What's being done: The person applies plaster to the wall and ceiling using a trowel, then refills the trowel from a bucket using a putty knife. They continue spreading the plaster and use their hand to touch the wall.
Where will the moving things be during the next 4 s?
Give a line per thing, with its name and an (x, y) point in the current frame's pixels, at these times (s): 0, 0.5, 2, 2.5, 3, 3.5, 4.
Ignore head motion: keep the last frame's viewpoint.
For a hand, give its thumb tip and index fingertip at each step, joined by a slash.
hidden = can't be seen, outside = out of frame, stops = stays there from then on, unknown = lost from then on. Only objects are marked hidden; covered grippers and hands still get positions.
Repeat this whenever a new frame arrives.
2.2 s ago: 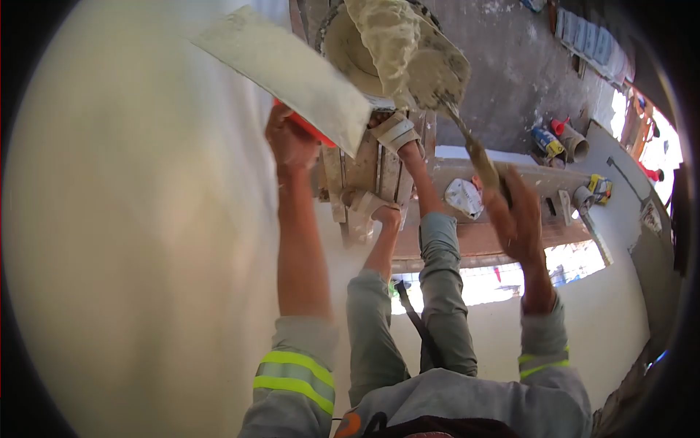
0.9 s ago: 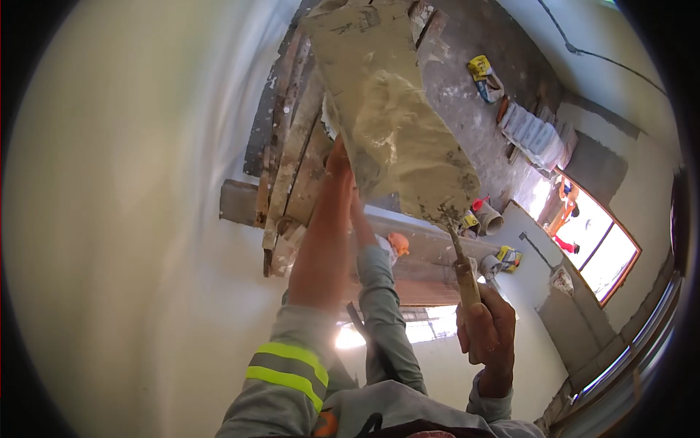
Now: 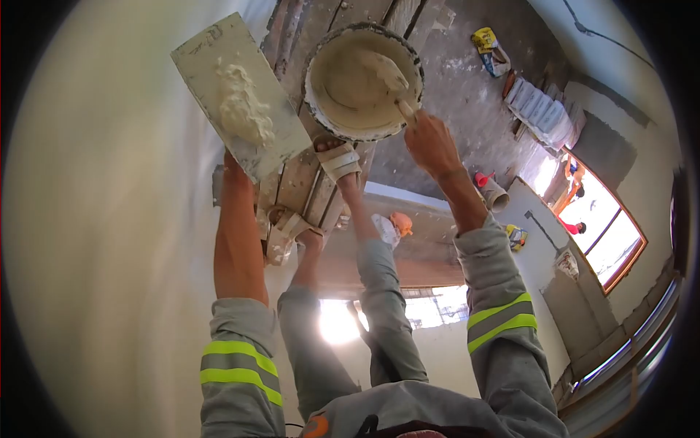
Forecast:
rectangular plastering trowel with orange handle: (241, 96) (269, 81) (308, 88) (311, 95) (311, 104) (326, 115) (325, 118)
putty knife with wooden handle: (396, 92) (402, 97) (423, 119) (422, 126) (426, 119) (415, 105) (431, 125)
round bucket of plaster: (363, 82) (363, 82) (392, 111) (394, 118) (394, 122) (402, 126) (398, 131)
left hand: (228, 106)/(256, 89) (252, 77)/(277, 67) (289, 70)/(309, 70) (291, 75)/(309, 76) (295, 84)/(313, 85) (301, 96)/(318, 97) (305, 99)/(322, 100)
right hand: (413, 131)/(417, 124) (415, 139)/(416, 132) (447, 149)/(448, 138) (447, 156)/(447, 147) (452, 144)/(450, 133) (438, 133)/(434, 124) (456, 147)/(454, 139)

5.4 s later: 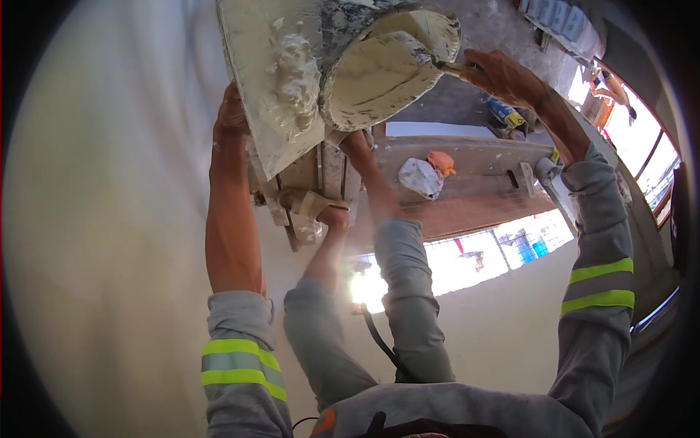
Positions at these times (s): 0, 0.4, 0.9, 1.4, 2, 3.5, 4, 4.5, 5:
rectangular plastering trowel with orange handle: (279, 79) (253, 77) (208, 73) (258, 43) (279, 37) (225, 88) (140, 271) (134, 323) (179, 330)
putty knife with wooden handle: (429, 61) (404, 79) (378, 75) (451, 145) (490, 205) (339, 103) (315, 320) hidden hidden
round bucket of plaster: (388, 66) (373, 61) (343, 3) stops
left hand: (244, 75)/(270, 68) (229, 69)/(255, 57) (180, 80)/(203, 58) (246, 66)/(279, 40) (277, 68)/(305, 57) (209, 99)/(237, 71) (173, 268)/(173, 214) (233, 421)/(231, 425) (236, 430)/(234, 436)
right hand: (463, 74)/(467, 65) (443, 93)/(451, 96) (434, 108)/(437, 120) (460, 324)/(487, 297) (466, 355)/(486, 339) (372, 128)/(374, 106) (196, 324)/(135, 292) (156, 338)/(123, 323) (196, 322)/(180, 334)

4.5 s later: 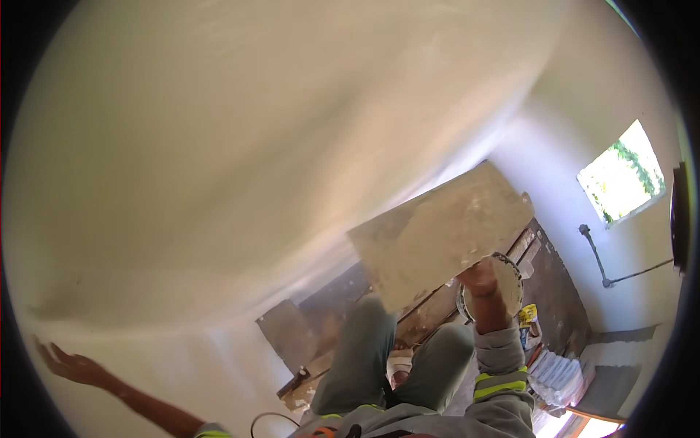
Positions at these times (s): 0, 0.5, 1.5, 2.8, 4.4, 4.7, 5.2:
rectangular plastering trowel with orange handle: (440, 235) (300, 277) (134, 350) hidden hidden (71, 308) hidden
right hand: (463, 255)/(454, 229) (319, 299)/(309, 279) (150, 363)/(129, 339) unknown

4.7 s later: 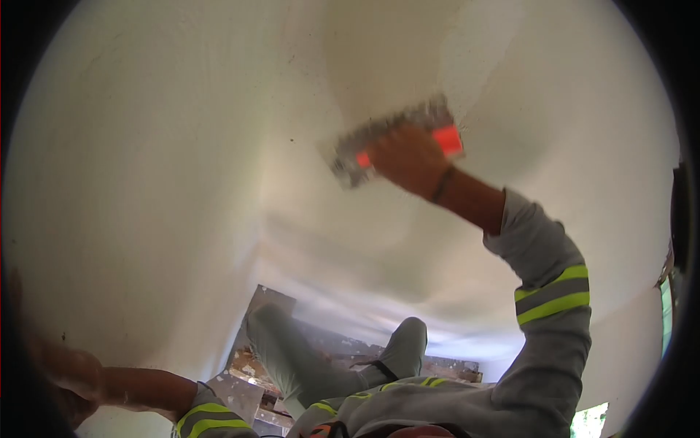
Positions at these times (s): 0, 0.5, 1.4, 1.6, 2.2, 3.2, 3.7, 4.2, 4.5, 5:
rectangular plastering trowel with orange handle: (396, 140) (484, 12) (387, 43) (419, 146) (472, 156) (460, 149) (499, 166) (440, 137) (409, 204) (400, 201)
right hand: (380, 160)/(385, 159) (496, 27)/(489, 5) (388, 54)/(392, 33) (405, 161)/(411, 162) (464, 176)/(458, 164) (451, 161)/(456, 149) (493, 181)/(491, 173) (438, 152)/(451, 135) (412, 210)/(409, 203) outside/(559, 3)

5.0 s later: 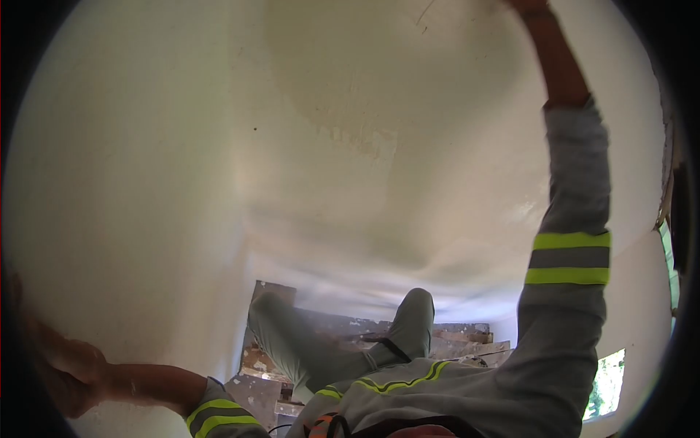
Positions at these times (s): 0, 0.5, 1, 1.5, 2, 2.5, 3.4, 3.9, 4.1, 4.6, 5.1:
rectangular plastering trowel with orange handle: (367, 172) (362, 171) outside outside outside (409, 64) (489, 77) (535, 36) (560, 8) (438, 162) (531, 48)
right hand: outside (354, 194)/(351, 184) unknown

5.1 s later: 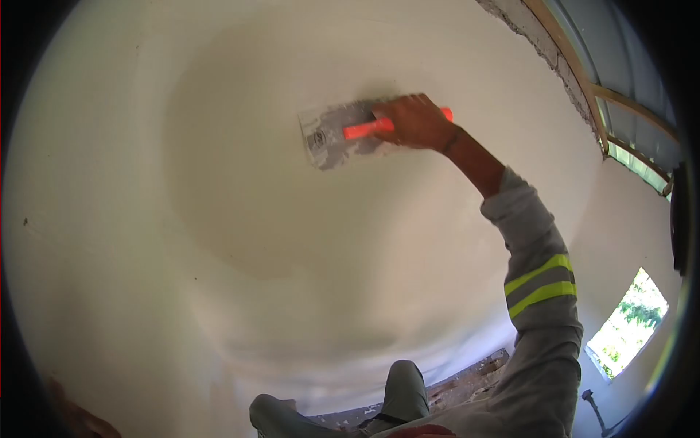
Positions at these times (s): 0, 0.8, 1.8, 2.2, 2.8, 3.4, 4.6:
rectangular plastering trowel with orange handle: (361, 129) (363, 56) (304, 144) (314, 126) (282, 51) (274, 285) (326, 326)
right hand: (379, 133)/(381, 115) (375, 68)/(392, 56) (309, 150)/(314, 129) (331, 143)/(336, 126) (290, 65)/(303, 39) (275, 298)/(270, 294) (337, 331)/(335, 322)

